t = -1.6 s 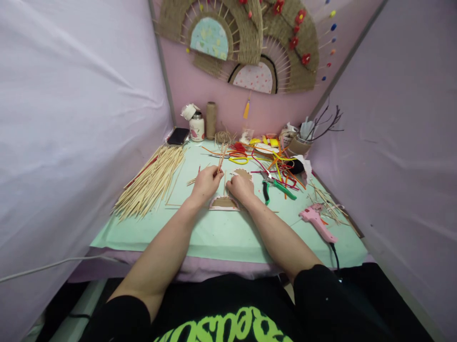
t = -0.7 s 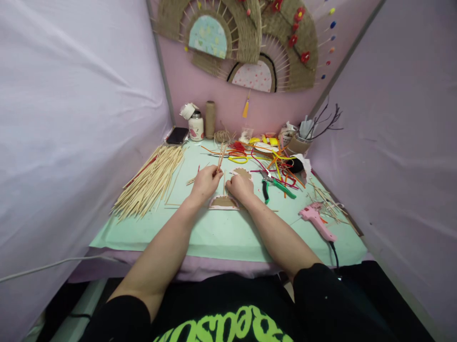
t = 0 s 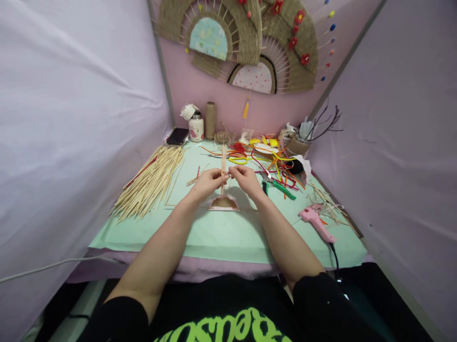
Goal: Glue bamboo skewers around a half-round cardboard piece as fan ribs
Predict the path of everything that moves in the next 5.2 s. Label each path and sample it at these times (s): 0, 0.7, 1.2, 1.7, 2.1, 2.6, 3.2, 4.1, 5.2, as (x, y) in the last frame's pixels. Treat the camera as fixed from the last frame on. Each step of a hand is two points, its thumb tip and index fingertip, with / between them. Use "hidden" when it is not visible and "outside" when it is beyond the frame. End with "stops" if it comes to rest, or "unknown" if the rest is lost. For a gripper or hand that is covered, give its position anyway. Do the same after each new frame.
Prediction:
red-marked bamboo skewer: hidden hidden hidden hidden hidden hidden hidden (254, 161) (237, 190)
bamboo skewer: (226, 167) (239, 177) (234, 187) stops
right hand: (229, 167)/(228, 175) (240, 171)/(243, 172) (236, 180)/(240, 171) (235, 180)/(239, 173) (235, 181)/(236, 174) (236, 181)/(236, 174) (236, 180)/(237, 178) (254, 158)/(256, 165) (242, 184)/(240, 185)

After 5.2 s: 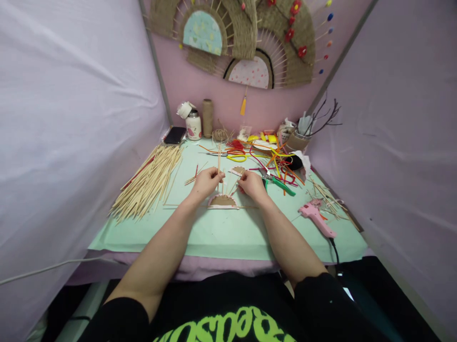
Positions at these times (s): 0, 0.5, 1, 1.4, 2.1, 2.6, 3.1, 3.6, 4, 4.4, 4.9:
bamboo skewer: (219, 163) (218, 162) (219, 161) (227, 165) (229, 169) (218, 162) (218, 162) (219, 163) (219, 164) (219, 163) (242, 186)
bamboo skewer: hidden hidden hidden hidden (259, 167) (244, 193) (243, 192) (243, 193) (244, 192) (250, 188) (250, 188)
left hand: (224, 174)/(222, 179) (223, 174)/(222, 179) (224, 173)/(222, 180) (233, 178)/(231, 182) (237, 180)/(232, 186) (229, 171)/(227, 177) (228, 170)/(226, 177) (229, 170)/(226, 176) (229, 171)/(226, 177) (229, 171)/(226, 177) (242, 197)/(236, 205)
right hand: (241, 182)/(239, 183) (242, 183)/(239, 183) (265, 162)/(264, 166) (257, 169)/(258, 171) (256, 166)/(258, 168) (244, 187)/(245, 188) (244, 187)/(245, 189) (243, 186)/(245, 190) (242, 191)/(239, 190) (267, 167)/(265, 168) (244, 184)/(240, 182)

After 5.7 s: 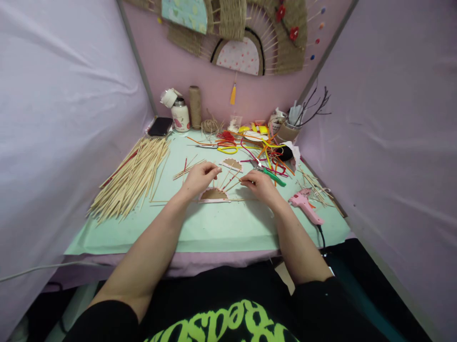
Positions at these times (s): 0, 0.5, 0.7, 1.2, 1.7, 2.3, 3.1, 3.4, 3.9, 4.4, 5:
bamboo skewer: (238, 184) (239, 193) (240, 194) (244, 193) (251, 192) (251, 188) (243, 193) (243, 192) (242, 193) (246, 192) (247, 191)
left hand: (221, 168)/(219, 175) (220, 169)/(218, 175) (219, 169)/(218, 175) (225, 177)/(224, 180) (234, 194)/(232, 196) (233, 192)/(231, 196) (224, 182)/(223, 184) (228, 194)/(227, 196) stops
right hand: (241, 182)/(238, 183) (246, 189)/(241, 193) (249, 191)/(242, 195) (265, 181)/(260, 178) (265, 181)/(267, 185) (265, 181)/(267, 185) (251, 189)/(250, 191) (250, 189)/(250, 191) (249, 191)/(249, 194) (266, 181)/(263, 182) (259, 186)/(256, 190)

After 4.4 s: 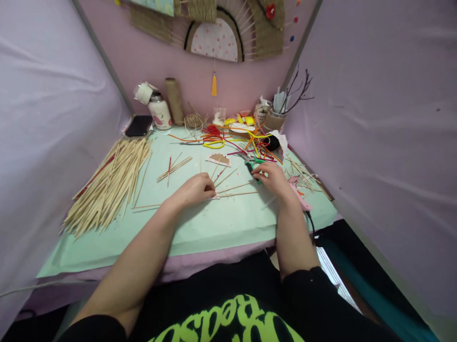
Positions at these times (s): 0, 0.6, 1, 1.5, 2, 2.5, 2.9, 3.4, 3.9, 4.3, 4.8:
left hand: (214, 192)/(215, 194) (214, 192)/(214, 194) (214, 191)/(214, 194) (211, 182)/(210, 184) (212, 182)/(211, 184) (207, 188)/(212, 190) stops
right hand: (254, 174)/(252, 175) (248, 180)/(246, 184) (248, 176)/(246, 178) (252, 169)/(249, 170) (243, 170)/(240, 172) (229, 177)/(227, 181) (230, 177)/(229, 181) (230, 179)/(229, 184) (251, 160)/(247, 161) (239, 174)/(236, 177) (236, 175)/(233, 179)

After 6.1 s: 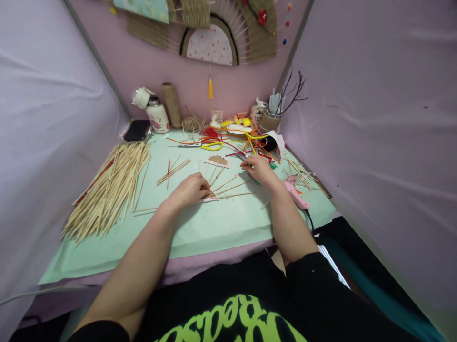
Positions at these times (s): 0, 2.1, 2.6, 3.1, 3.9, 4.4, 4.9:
left hand: (210, 190)/(209, 193) (210, 190)/(208, 192) (206, 191)/(208, 192) (209, 192)/(209, 194) (210, 192)/(209, 193) (210, 192)/(210, 193) (205, 181)/(206, 183)
right hand: (244, 167)/(240, 168) (259, 146)/(255, 143) (238, 174)/(235, 175) (237, 175)/(235, 176) (240, 173)/(238, 174) (240, 172)/(237, 174) (245, 163)/(243, 164)

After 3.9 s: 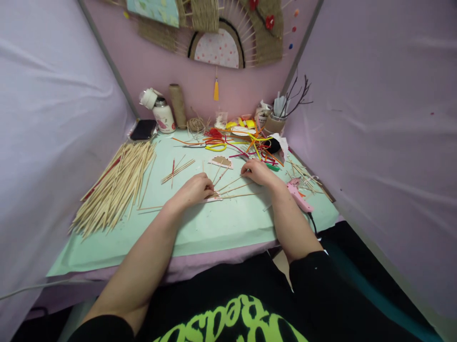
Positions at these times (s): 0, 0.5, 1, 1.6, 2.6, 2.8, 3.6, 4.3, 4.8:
left hand: (214, 192)/(213, 193) (214, 191)/(213, 193) (209, 181)/(210, 183) (215, 182)/(214, 184) (216, 183)/(215, 185) (216, 182)/(214, 185) (215, 182)/(214, 185) (216, 182)/(214, 186) (210, 173)/(209, 177)
right hand: (243, 174)/(241, 175) (243, 173)/(241, 175) (248, 165)/(247, 166) (240, 168)/(237, 168) (241, 165)/(238, 165) (240, 165)/(238, 165) (228, 160)/(231, 159) (242, 162)/(244, 162) (234, 161)/(235, 159)

